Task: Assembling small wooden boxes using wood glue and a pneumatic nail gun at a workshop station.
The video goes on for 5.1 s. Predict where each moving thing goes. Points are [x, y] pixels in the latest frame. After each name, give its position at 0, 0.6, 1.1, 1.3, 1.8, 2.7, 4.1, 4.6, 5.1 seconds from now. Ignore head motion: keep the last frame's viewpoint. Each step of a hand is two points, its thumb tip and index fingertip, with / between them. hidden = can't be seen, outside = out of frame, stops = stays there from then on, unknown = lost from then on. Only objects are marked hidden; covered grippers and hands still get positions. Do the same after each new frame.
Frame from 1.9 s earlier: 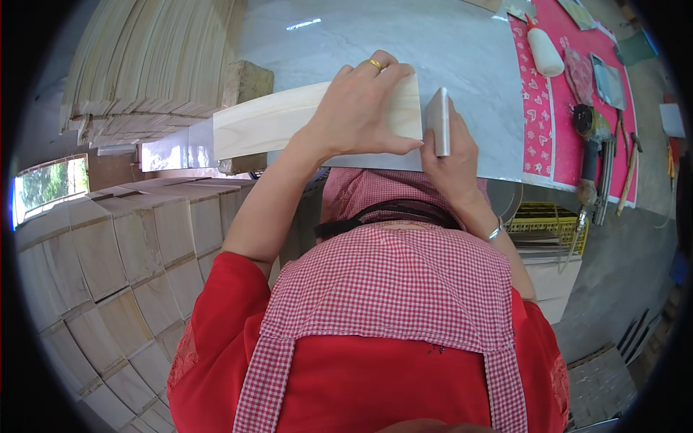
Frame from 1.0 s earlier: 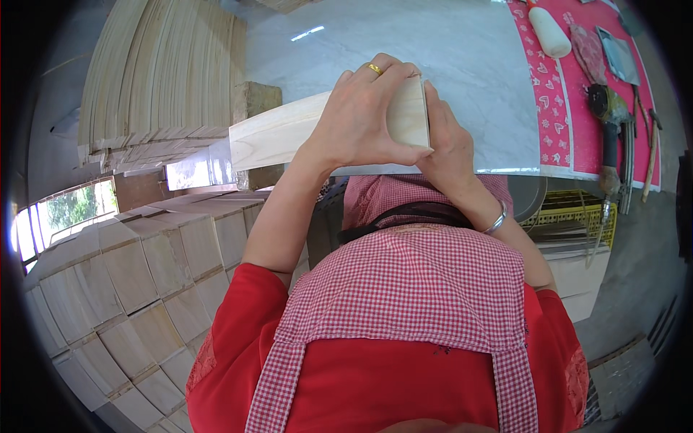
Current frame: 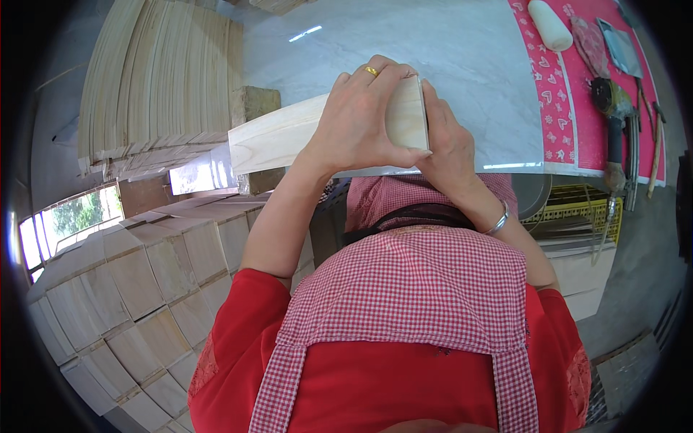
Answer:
pneumatic nail gun: [615, 121] [615, 121] [615, 121] [615, 121] [615, 121] [608, 114] [519, 76] [485, 46] [504, 43]
left hand: [413, 148]/[410, 76] [411, 154]/[406, 80] [416, 146]/[412, 73] [406, 149]/[402, 79] [402, 151]/[400, 83] [435, 136]/[422, 69] [442, 136]/[414, 82] [442, 138]/[415, 83] [442, 131]/[406, 74]
right hand: [411, 137]/[429, 80] [438, 171]/[451, 97] [439, 193]/[439, 143] [461, 167]/[465, 140] [591, 43]/[595, 50] [604, 139]/[613, 131] [543, 121]/[538, 78] [513, 86]/[514, 44] [532, 79]/[532, 37]

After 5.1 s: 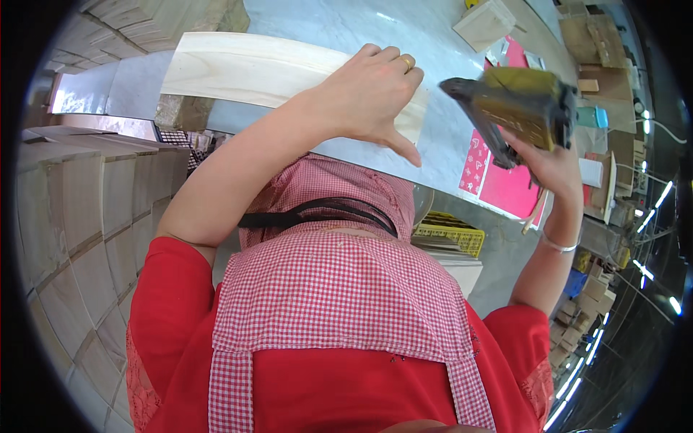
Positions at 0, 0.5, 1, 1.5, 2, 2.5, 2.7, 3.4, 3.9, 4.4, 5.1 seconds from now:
long pale wooden plank: [298, 74] [354, 33] [360, 83] [339, 90] [339, 90] [339, 90] [339, 90] [337, 90] [347, 97] [372, 102] [406, 108]
small square wooden panel: hidden [503, 26] hidden hidden hidden hidden [229, 99] hidden hidden hidden hidden
small square wooden panel: hidden hidden [478, 28] [482, 28] [515, 141] [487, 128] [458, 127] [440, 145] [429, 141] [408, 115] [427, 133]
pneumatic nail gun: [518, 113] [523, 167] [518, 177] stops
left hand: [409, 137]/[405, 78] [387, 32]/[353, 15] [322, 98]/[319, 86] [286, 133]/[288, 121] [413, 165]/[418, 143] [479, 154]/[477, 127] [446, 123]/[448, 120] [374, 140]/[401, 88] [379, 140]/[410, 91] [399, 141]/[432, 90] [416, 155]/[449, 101]
right hand: [506, 136]/[517, 112] [513, 185]/[528, 174] [492, 86]/[523, 87] [456, 21]/[500, 45] [534, 164]/[494, 97] [467, 147]/[481, 116] [421, 142]/[484, 119] [424, 151]/[444, 137] [415, 148]/[443, 131] [394, 130]/[434, 108] [402, 144]/[444, 117]

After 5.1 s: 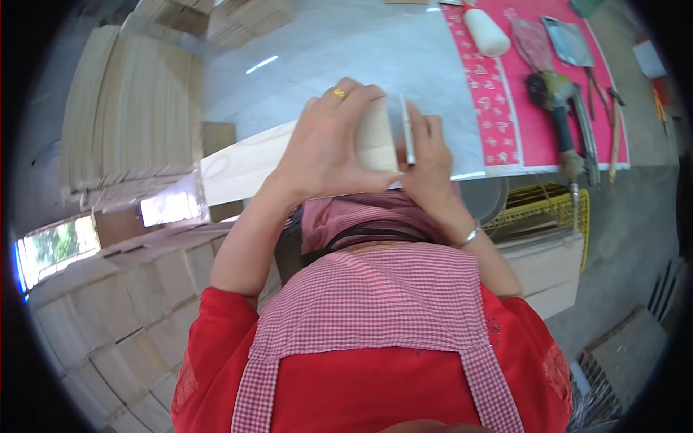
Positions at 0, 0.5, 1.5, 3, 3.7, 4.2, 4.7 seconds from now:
long pale wooden plank: [295, 155] [305, 151] [311, 145] [316, 146] [293, 156] [268, 169] [262, 172]
small square wooden panel: [406, 130] [405, 131] [414, 130] [437, 139] hidden hidden hidden
pneumatic nail gun: [559, 110] [559, 110] [559, 110] [559, 110] [555, 106] [558, 101] [495, 146]
left hand: [379, 167]/[374, 96] [393, 171]/[386, 96] [391, 166]/[391, 97] [390, 162]/[387, 95] [406, 158]/[396, 91] [412, 155]/[401, 84] [415, 155]/[403, 92]
right hand: [397, 152]/[412, 103] [385, 151]/[404, 106] [386, 153]/[403, 106] [401, 177]/[408, 153] [551, 131]/[572, 110] [560, 130]/[566, 120] [516, 184]/[514, 132]

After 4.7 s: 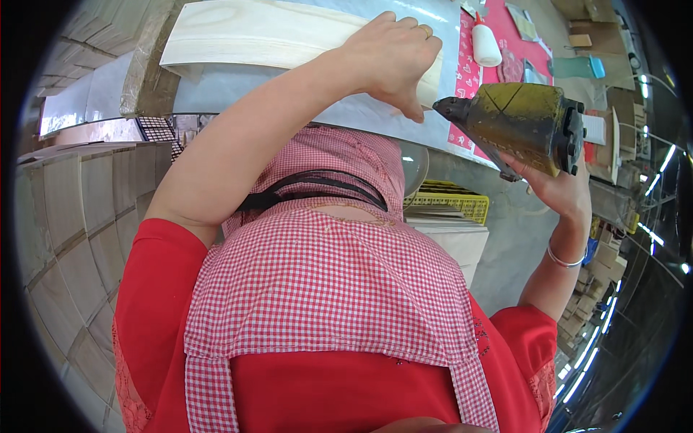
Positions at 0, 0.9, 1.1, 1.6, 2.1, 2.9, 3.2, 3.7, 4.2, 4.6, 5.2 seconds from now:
long pale wooden plank: [303, 38] [302, 34] [303, 32] [306, 33] [316, 51] [327, 67] [321, 71] [312, 63] stops
small square wooden panel: [186, 73] [183, 62] [184, 58] [188, 53] [204, 43] [220, 34] [213, 45] [198, 36] stops
small square wooden panel: hidden hidden hidden hidden hidden [453, 78] [443, 80] [438, 71] stops
pneumatic nail gun: [520, 128] [524, 75] [522, 68] [519, 60] [541, 120] [510, 118] stops
white glue bottle with red nozzle: [485, 44] [485, 44] [485, 44] [485, 44] [485, 44] [485, 42] [544, 48] [242, 57] [177, 51] [185, 6] outside
left hand: [409, 108]/[426, 53] [415, 111]/[407, 53] [415, 111]/[407, 54] [416, 114]/[407, 55] [348, 54]/[334, 35] [373, 101]/[373, 52] [376, 102]/[373, 54] [382, 99]/[385, 52] [383, 86]/[381, 45] [391, 97]/[382, 45] [359, 104]/[364, 57]
right hand: [506, 162]/[517, 126] [509, 104]/[518, 82] [508, 97]/[516, 73] [510, 93]/[517, 64] [526, 141]/[541, 123] [473, 42]/[497, 51] [543, 56]/[546, 59] [321, 74]/[367, 11] [305, 64]/outside [309, 19]/outside [438, 45]/[470, 23]

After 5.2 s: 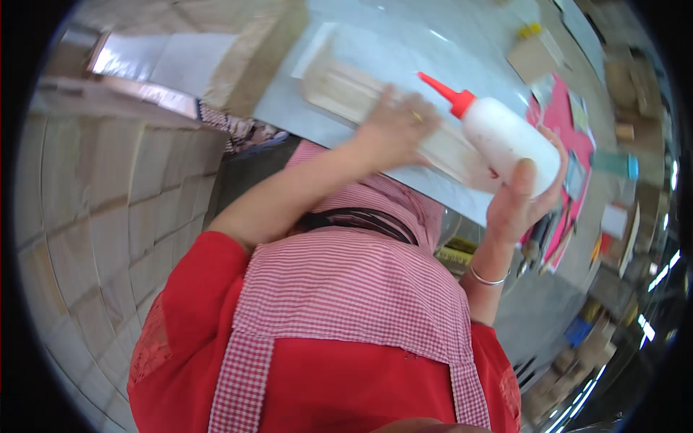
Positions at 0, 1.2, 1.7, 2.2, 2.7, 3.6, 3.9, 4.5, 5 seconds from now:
small square wooden panel: [505, 173] [505, 173] [505, 173] [505, 173] [505, 173] [505, 173] [505, 173] [486, 151] [472, 137]
white glue bottle with red nozzle: [507, 141] [585, 211] [579, 234] [540, 135] stops
long pale wooden plank: hidden hidden hidden hidden hidden [479, 74] [484, 73] [434, 82] [396, 92]
left hand: [421, 162]/[437, 120] [393, 149]/[410, 103] [392, 142]/[410, 98] [410, 99]/[425, 48] unknown
right hand: [515, 156]/[542, 134] [556, 197]/[573, 187] [551, 230]/[562, 215] [532, 129]/[541, 139] [545, 157]/[548, 161] [583, 163]/[563, 135] [549, 174]/[560, 152] [510, 183]/[532, 156] [440, 169]/[476, 119]

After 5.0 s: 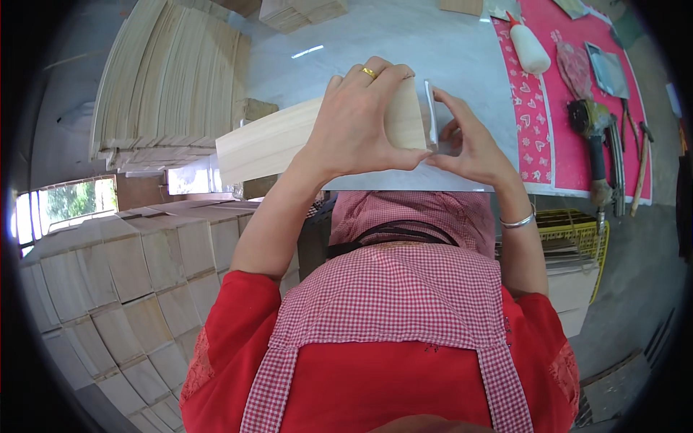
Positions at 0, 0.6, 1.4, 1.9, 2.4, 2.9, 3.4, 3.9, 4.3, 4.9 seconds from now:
pneumatic nail gun: [594, 136] [594, 136] [594, 136] [594, 136] [594, 136] [594, 136] [594, 136] [594, 136] [597, 129] [560, 121]
long pale wooden plank: [319, 132] [332, 121] [335, 118] [336, 120] [336, 118] [336, 117] [336, 118] [336, 120] [335, 116] [338, 107]
left hand: [415, 150]/[408, 75] [422, 146]/[420, 76] [420, 148]/[422, 77] [420, 150]/[418, 77] [421, 148]/[417, 76] [420, 143]/[420, 76] [421, 146]/[419, 76] [425, 142]/[420, 73] [434, 137]/[427, 71] [443, 134]/[437, 67]
right hand: [434, 159]/[437, 91] [426, 153]/[435, 93] [424, 155]/[433, 94] [418, 178]/[435, 115] [421, 195]/[442, 138] [407, 180]/[443, 107] [408, 172]/[449, 91] [521, 160]/[549, 121] [591, 149]/[609, 130] [556, 148]/[564, 120]

